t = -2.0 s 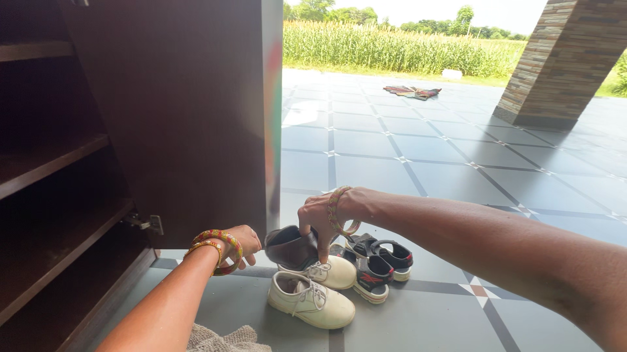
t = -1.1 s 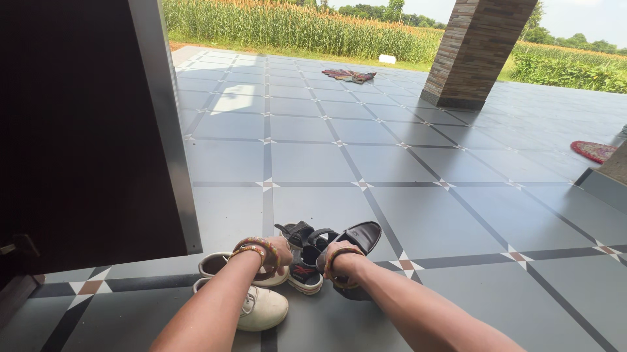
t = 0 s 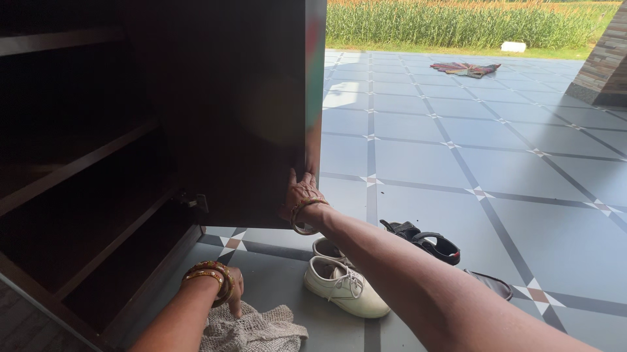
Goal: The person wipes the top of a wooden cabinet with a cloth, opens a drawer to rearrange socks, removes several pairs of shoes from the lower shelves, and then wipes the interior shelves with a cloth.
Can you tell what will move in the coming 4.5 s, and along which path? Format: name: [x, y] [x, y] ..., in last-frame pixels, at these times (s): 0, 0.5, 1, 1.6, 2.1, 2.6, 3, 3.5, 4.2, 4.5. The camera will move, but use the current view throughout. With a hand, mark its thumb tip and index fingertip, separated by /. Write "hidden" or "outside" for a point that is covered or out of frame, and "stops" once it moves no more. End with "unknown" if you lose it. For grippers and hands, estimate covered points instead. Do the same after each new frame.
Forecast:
beige knitted cloth with stripes: [253, 330] [239, 343] [228, 340] [196, 279] [192, 287] [177, 208] [117, 106] [122, 84] outside [2, 94]
dark brown cabinet door: [240, 112] [225, 114] [232, 111] [230, 30] stops
left hand: [237, 317]/[237, 299] [226, 351]/[229, 314] [232, 316]/[230, 309] [175, 154]/[171, 158] [238, 152]/[246, 157] [184, 81]/[180, 64] [65, 39]/[63, 41] [103, 106]/[95, 112] outside outside
right hand: [281, 211]/[295, 165] [235, 200]/[279, 163] [250, 210]/[278, 167] [217, 179]/[227, 183] [197, 212]/[205, 215] [173, 123]/[161, 132] [139, 33]/[133, 46] outside/[132, 8] outside outside

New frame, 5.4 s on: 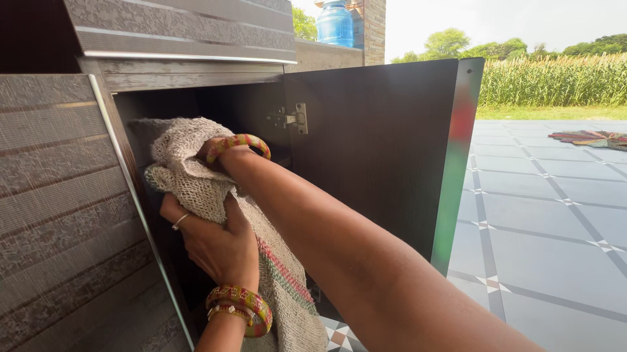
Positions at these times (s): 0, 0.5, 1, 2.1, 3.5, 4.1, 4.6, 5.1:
beige knitted cloth with stripes: [245, 220] [216, 192] [239, 273] [221, 265] [213, 238] [210, 231] [230, 215] [223, 230]
left hand: [232, 197]/[176, 190] [228, 193]/[175, 159] [190, 152]/[165, 117] [170, 170]/[152, 159] [176, 178]/[172, 172] [175, 171]/[179, 154] [201, 157]/[204, 157] [154, 132]/[147, 137]
right hand: [201, 139]/[202, 140] [182, 143]/[183, 145] [176, 172]/[177, 171] [124, 144]/[137, 149] [160, 163]/[164, 159] [197, 161]/[199, 154] [257, 174]/[259, 168] [213, 147]/[213, 143]

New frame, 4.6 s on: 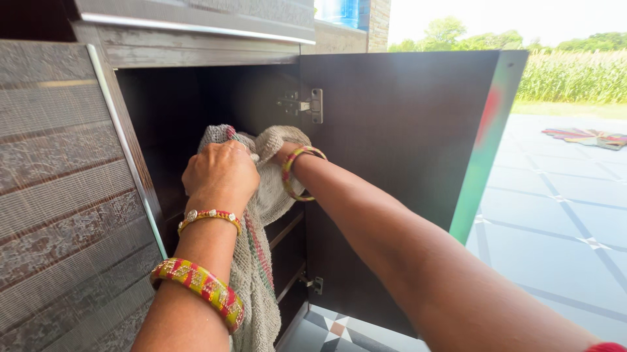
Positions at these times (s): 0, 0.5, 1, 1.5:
beige knitted cloth with stripes: [255, 220] [257, 239] [257, 276] [243, 269]
left hand: [241, 163]/[240, 161] [198, 137]/[185, 141] [162, 149]/[164, 148] [174, 161]/[174, 163]
right hand: [275, 173]/[275, 167] [238, 147]/[236, 142] [172, 158]/[168, 158] [175, 151]/[171, 156]

